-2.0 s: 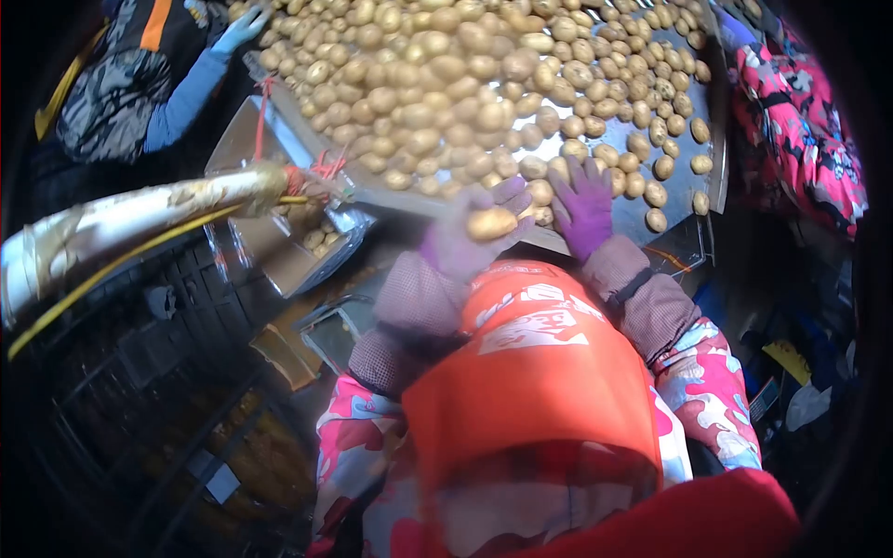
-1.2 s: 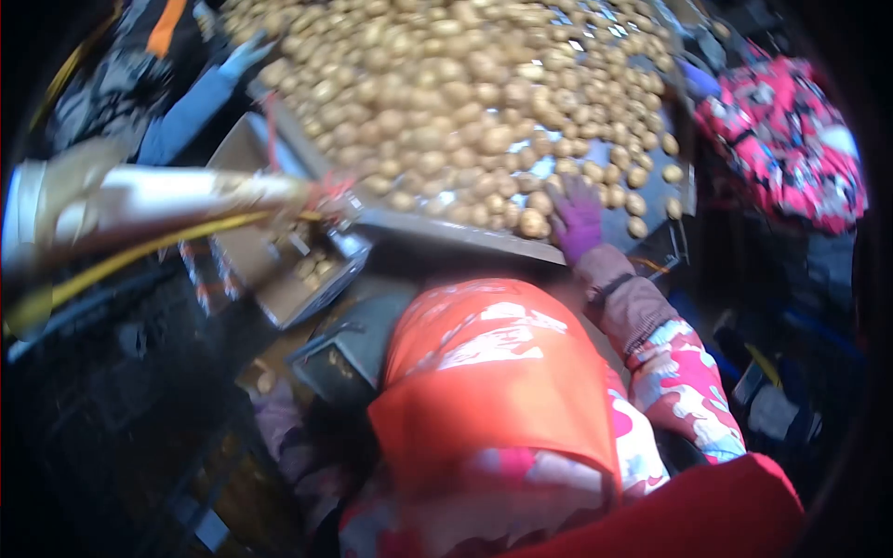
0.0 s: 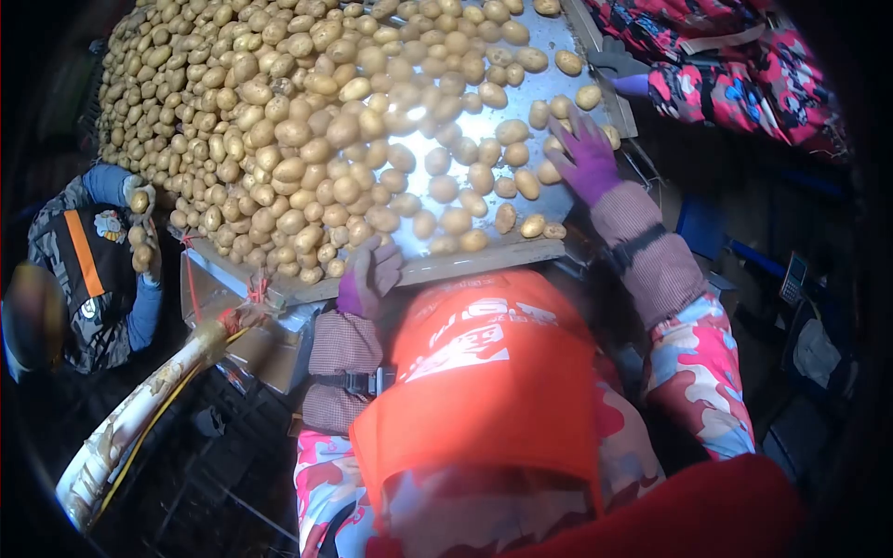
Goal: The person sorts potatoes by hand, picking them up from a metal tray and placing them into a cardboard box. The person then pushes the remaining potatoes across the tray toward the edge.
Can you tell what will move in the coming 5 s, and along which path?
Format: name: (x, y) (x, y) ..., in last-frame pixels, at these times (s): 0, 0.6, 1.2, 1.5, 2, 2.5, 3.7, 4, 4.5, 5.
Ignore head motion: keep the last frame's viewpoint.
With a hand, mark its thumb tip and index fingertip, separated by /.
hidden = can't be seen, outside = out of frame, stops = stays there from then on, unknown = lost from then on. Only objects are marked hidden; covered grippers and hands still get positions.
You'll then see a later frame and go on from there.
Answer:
oblong yellow potato: hidden hidden hidden hidden hidden (406, 242) (318, 333) (291, 337) hidden hidden
left hand: (364, 244)/(379, 238) (364, 240)/(379, 236) (363, 241)/(380, 237) (363, 242)/(379, 237) (379, 237)/(403, 234) (410, 251)/(406, 220) (300, 320)/(340, 330) (275, 333)/(308, 339) (245, 394)/(242, 388) (283, 341)/(300, 331)
right hand: (557, 158)/(555, 122) (449, 189)/(434, 168) (549, 246)/(538, 222) (571, 212)/(563, 187) (485, 229)/(482, 199) (475, 129)/(473, 97) (302, 329)/(310, 319) (338, 266)/(326, 238) (360, 263)/(336, 235) (368, 259)/(357, 224)

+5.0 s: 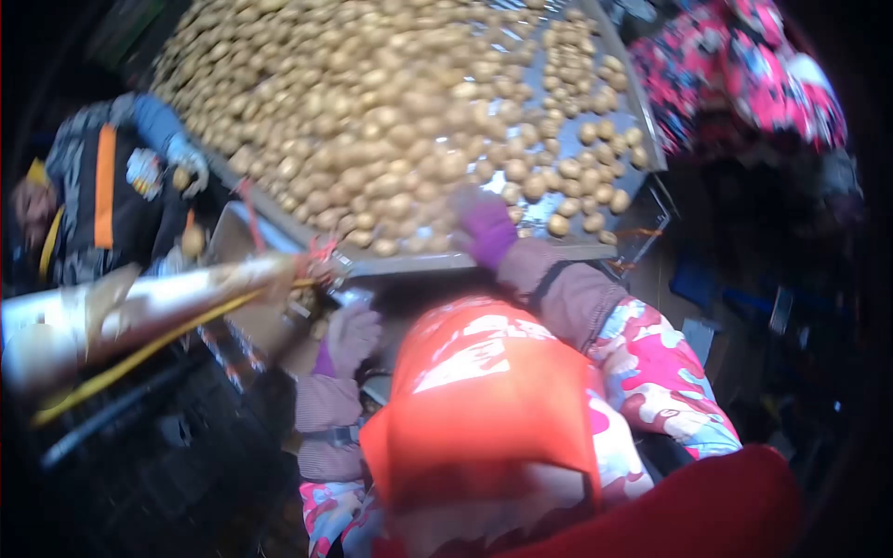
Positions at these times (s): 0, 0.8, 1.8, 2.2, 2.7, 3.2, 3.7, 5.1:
left hand: (347, 308)/(366, 302) (451, 226)/(464, 237) (445, 220)/(463, 236) (446, 221)/(463, 237) (447, 218)/(464, 236) (448, 216)/(469, 235) (448, 221)/(465, 238) (442, 226)/(461, 240)
right hand: (458, 234)/(456, 198) (606, 118)/(618, 97) (607, 162)/(606, 140) (573, 211)/(571, 188) (563, 88)/(565, 69) (588, 195)/(583, 173) (524, 149)/(511, 132) (599, 156)/(593, 138)

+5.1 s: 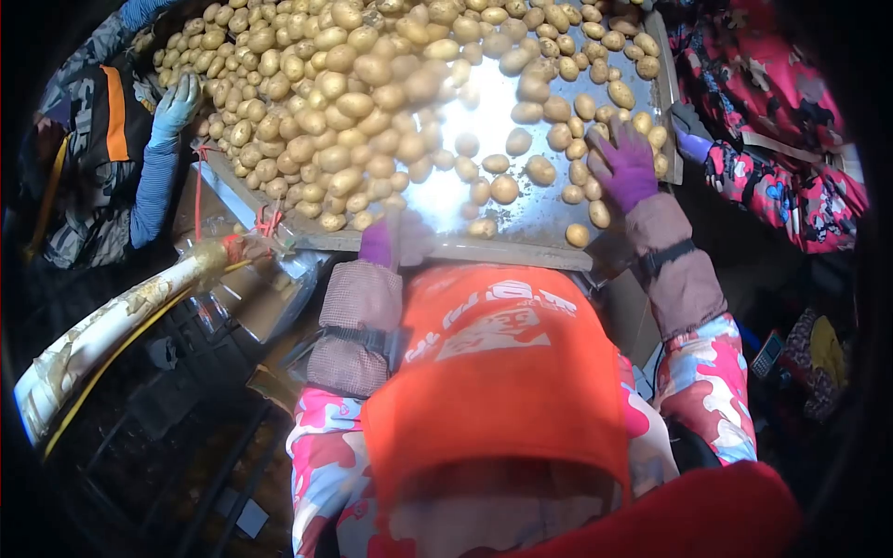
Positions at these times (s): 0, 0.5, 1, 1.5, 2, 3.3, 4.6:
small yellow potato: (481, 227) (425, 258) (370, 290) (331, 343) (305, 382) hidden hidden
left hand: (392, 207)/(415, 221) (416, 234)/(422, 231) (341, 268)/(346, 262) (247, 304)/(250, 298) (291, 374)/(290, 361) (309, 297)/(322, 284) (412, 204)/(425, 204)
right hand: (593, 156)/(590, 133) (463, 206)/(454, 195) (382, 214)/(364, 196) (334, 246)/(334, 230) (335, 197)/(308, 181) (489, 204)/(488, 172) (551, 107)/(552, 89)

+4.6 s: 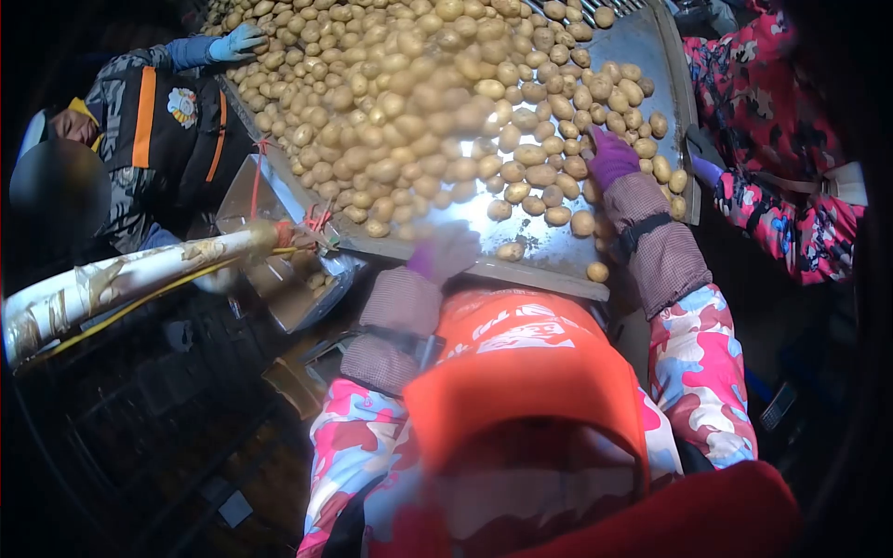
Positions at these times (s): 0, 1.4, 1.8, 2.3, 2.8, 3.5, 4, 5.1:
yellow potato: hidden (331, 339) (276, 418) hidden hidden hidden hidden hidden
large brownish potato: hidden (328, 310) (264, 409) hidden hidden hidden hidden hidden
left hand: (455, 223)/(467, 225) (299, 317)/(332, 287) (263, 418)/(263, 403) (361, 280)/(364, 268) (441, 227)/(453, 233) (434, 218)/(446, 232) (433, 217)/(445, 232) (475, 226)/(499, 232)
right hand: (590, 147)/(592, 130) (436, 240)/(426, 220) (429, 246)/(418, 227) (457, 244)/(454, 229) (580, 259)/(587, 234) (582, 215)/(591, 189) (634, 187)/(655, 171) (540, 205)/(542, 176)

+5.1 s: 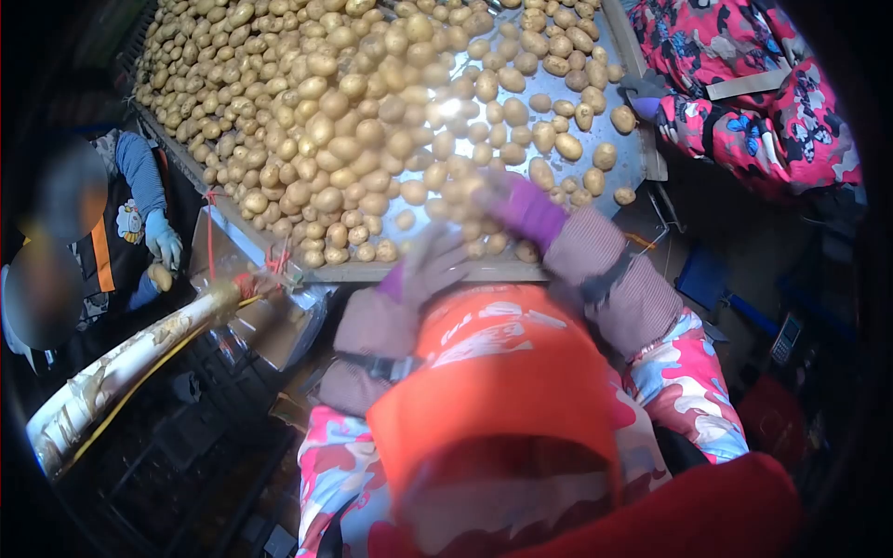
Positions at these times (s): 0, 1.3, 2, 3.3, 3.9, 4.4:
small yellow potato: hidden hidden hidden (455, 259) (481, 252) (300, 342)
yellow potato: hidden hidden hidden hidden (501, 225) (294, 322)
left hand: (422, 234)/(451, 234) (378, 244)/(396, 241) (404, 235)/(419, 238) (463, 231)/(479, 225) (489, 216)/(508, 207) (273, 322)/(292, 299)
right hand: (483, 198)/(481, 166) (606, 341)/(600, 328) (602, 203)/(609, 191) (592, 99)/(596, 86) (553, 95)/(558, 83) (558, 181)/(556, 150)

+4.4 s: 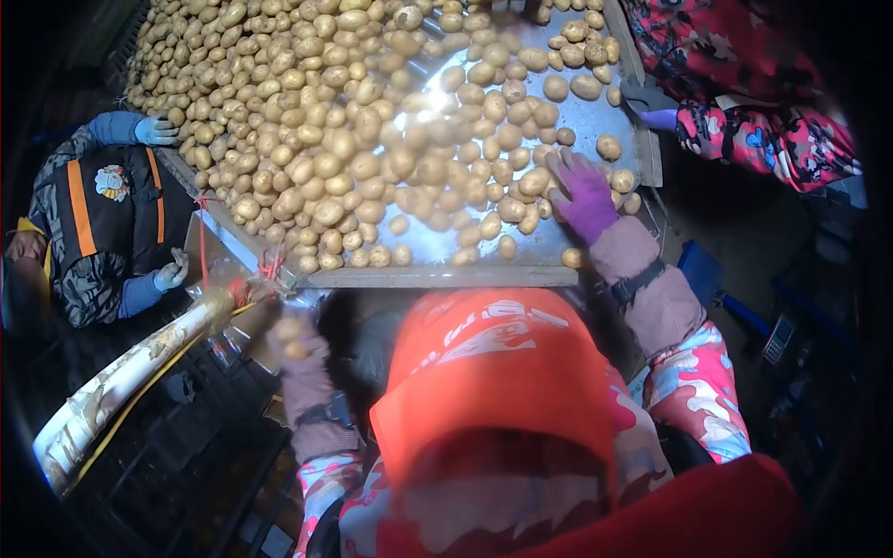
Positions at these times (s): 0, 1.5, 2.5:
left hand: (268, 329)/(287, 306) (426, 202)/(420, 195) (406, 261)/(419, 239)
right hand: (551, 190)/(549, 160) (509, 196)/(514, 170) (458, 229)/(452, 213)

